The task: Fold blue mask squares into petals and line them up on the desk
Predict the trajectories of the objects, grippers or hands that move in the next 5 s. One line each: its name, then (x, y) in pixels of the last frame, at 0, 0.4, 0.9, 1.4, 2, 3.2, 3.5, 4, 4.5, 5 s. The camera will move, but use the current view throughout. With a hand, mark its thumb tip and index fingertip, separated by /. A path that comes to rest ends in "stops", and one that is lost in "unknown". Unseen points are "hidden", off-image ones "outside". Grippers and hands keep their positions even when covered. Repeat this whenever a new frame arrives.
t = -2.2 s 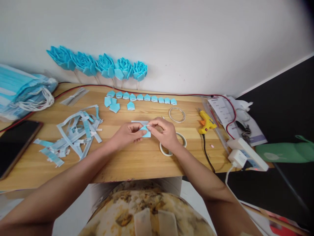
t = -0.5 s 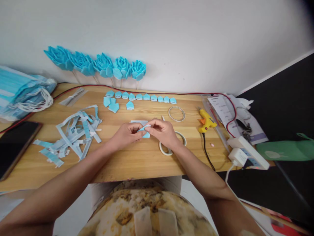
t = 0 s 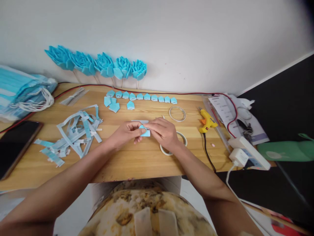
blue mask square folded into a petal: (145, 131) (146, 131) (145, 131) (144, 129) (144, 129) (144, 127) (143, 124) stops
left hand: (149, 131)/(142, 136) (149, 130)/(142, 137) (148, 130)/(142, 135) (146, 128)/(142, 132) (145, 125)/(142, 132) (147, 128)/(142, 132) (145, 124)/(140, 130) (146, 125)/(141, 130) (146, 124)/(140, 130) (146, 127)/(141, 132)
right hand: (150, 128)/(142, 127) (152, 127)/(141, 127) (150, 129)/(141, 128) (150, 122)/(148, 130) (147, 127)/(148, 130) (147, 126)/(149, 128) (148, 124)/(149, 126) (147, 127)/(149, 129) (146, 127)/(146, 123) (148, 124)/(150, 127)

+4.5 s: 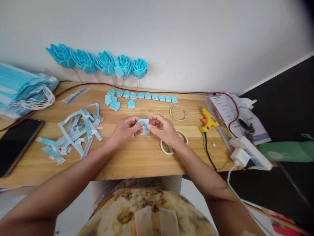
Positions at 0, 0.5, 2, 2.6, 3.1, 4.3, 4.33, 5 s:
right hand: (147, 125)/(147, 122) (149, 123)/(151, 126) (160, 116)/(159, 120) (172, 125)/(169, 125) (165, 122)/(162, 122) (161, 121)/(160, 121) (161, 120)/(160, 121) (159, 123)/(158, 122)

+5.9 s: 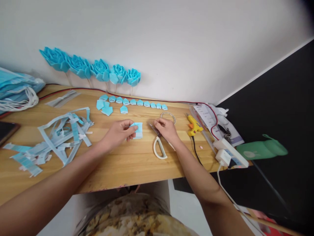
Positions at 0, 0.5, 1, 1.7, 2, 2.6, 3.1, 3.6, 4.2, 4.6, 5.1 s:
blue mask square folded into a petal: (137, 128) (137, 127) (138, 128) (138, 128) (138, 128) (138, 128) (139, 129) (158, 162) (149, 140) (142, 130) (140, 129)
white-handled scissors: (160, 139) (160, 139) (160, 139) (160, 139) (160, 139) (160, 139) (160, 139) (160, 140) (154, 145) stops
left hand: (139, 127)/(134, 133) (140, 127)/(134, 133) (140, 128)/(135, 134) (140, 128)/(134, 134) (140, 127)/(134, 133) (141, 128)/(134, 134) (141, 130)/(136, 135) (157, 163)/(161, 165) (150, 140)/(148, 145) (146, 130)/(141, 134) (144, 129)/(140, 133)
right hand: (154, 122)/(153, 125) (154, 125)/(153, 127) (154, 124)/(154, 126) (156, 121)/(154, 124) (153, 124)/(153, 127) (155, 123)/(154, 126) (156, 121)/(156, 124) (165, 126)/(164, 125) (167, 126)/(165, 126) (150, 127)/(147, 126) (147, 129)/(143, 128)

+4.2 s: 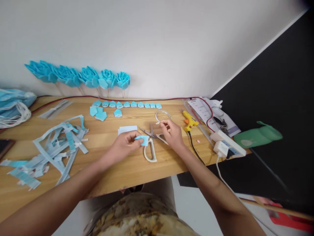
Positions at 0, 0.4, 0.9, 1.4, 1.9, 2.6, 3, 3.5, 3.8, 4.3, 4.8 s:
blue mask square folded into a petal: (143, 140) (134, 132) (132, 131) (133, 131) (133, 132) (133, 130) (131, 130) (133, 130) (133, 130) (133, 130) (133, 126)
left hand: (144, 140)/(143, 145) (138, 131)/(134, 136) (137, 130)/(134, 135) (136, 130)/(133, 134) (137, 130)/(134, 135) (135, 129)/(133, 134) (134, 127)/(132, 132) (135, 129)/(133, 134) (136, 132)/(134, 135) (136, 133)/(134, 136) (136, 129)/(131, 134)
right hand: (161, 124)/(159, 125) (142, 128)/(138, 127) (140, 130)/(135, 129) (139, 130)/(135, 131) (140, 129)/(135, 130) (139, 131)/(133, 130) (140, 130)/(133, 129) (139, 126)/(136, 119) (136, 133)/(132, 122) (138, 130)/(134, 121) (139, 129)/(134, 119)

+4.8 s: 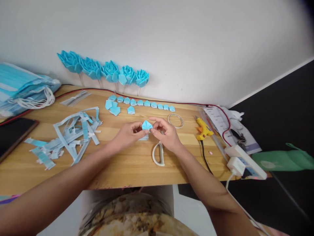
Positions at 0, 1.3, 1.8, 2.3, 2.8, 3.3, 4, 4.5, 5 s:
right hand: (151, 130)/(148, 119) (158, 133)/(158, 135) (159, 130)/(159, 133) (158, 126)/(153, 126) (156, 129)/(150, 128) (154, 130)/(148, 128) (153, 127)/(149, 117) (153, 127)/(148, 118) (156, 123)/(150, 118)

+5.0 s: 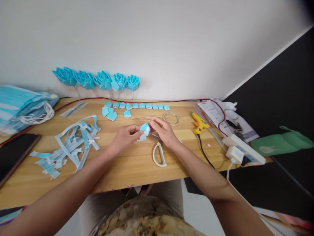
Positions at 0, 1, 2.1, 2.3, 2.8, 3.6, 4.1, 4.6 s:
blue mask square folded into a petal: (145, 129) (147, 132) (145, 124) (142, 116) (138, 115) (140, 113) (138, 117) (133, 112)
left hand: (145, 132)/(140, 136) (146, 133)/(143, 137) (138, 124)/(137, 126) (118, 111)/(119, 113) (128, 126)/(129, 123) (127, 127)/(131, 127) (127, 126)/(130, 126) (125, 122)/(129, 121)
right hand: (150, 123)/(145, 118) (149, 123)/(145, 119) (149, 123)/(148, 125) (147, 116)/(146, 117) (146, 112)/(139, 110) (142, 110)/(140, 108) (142, 119)/(138, 117) (137, 114)/(134, 112)

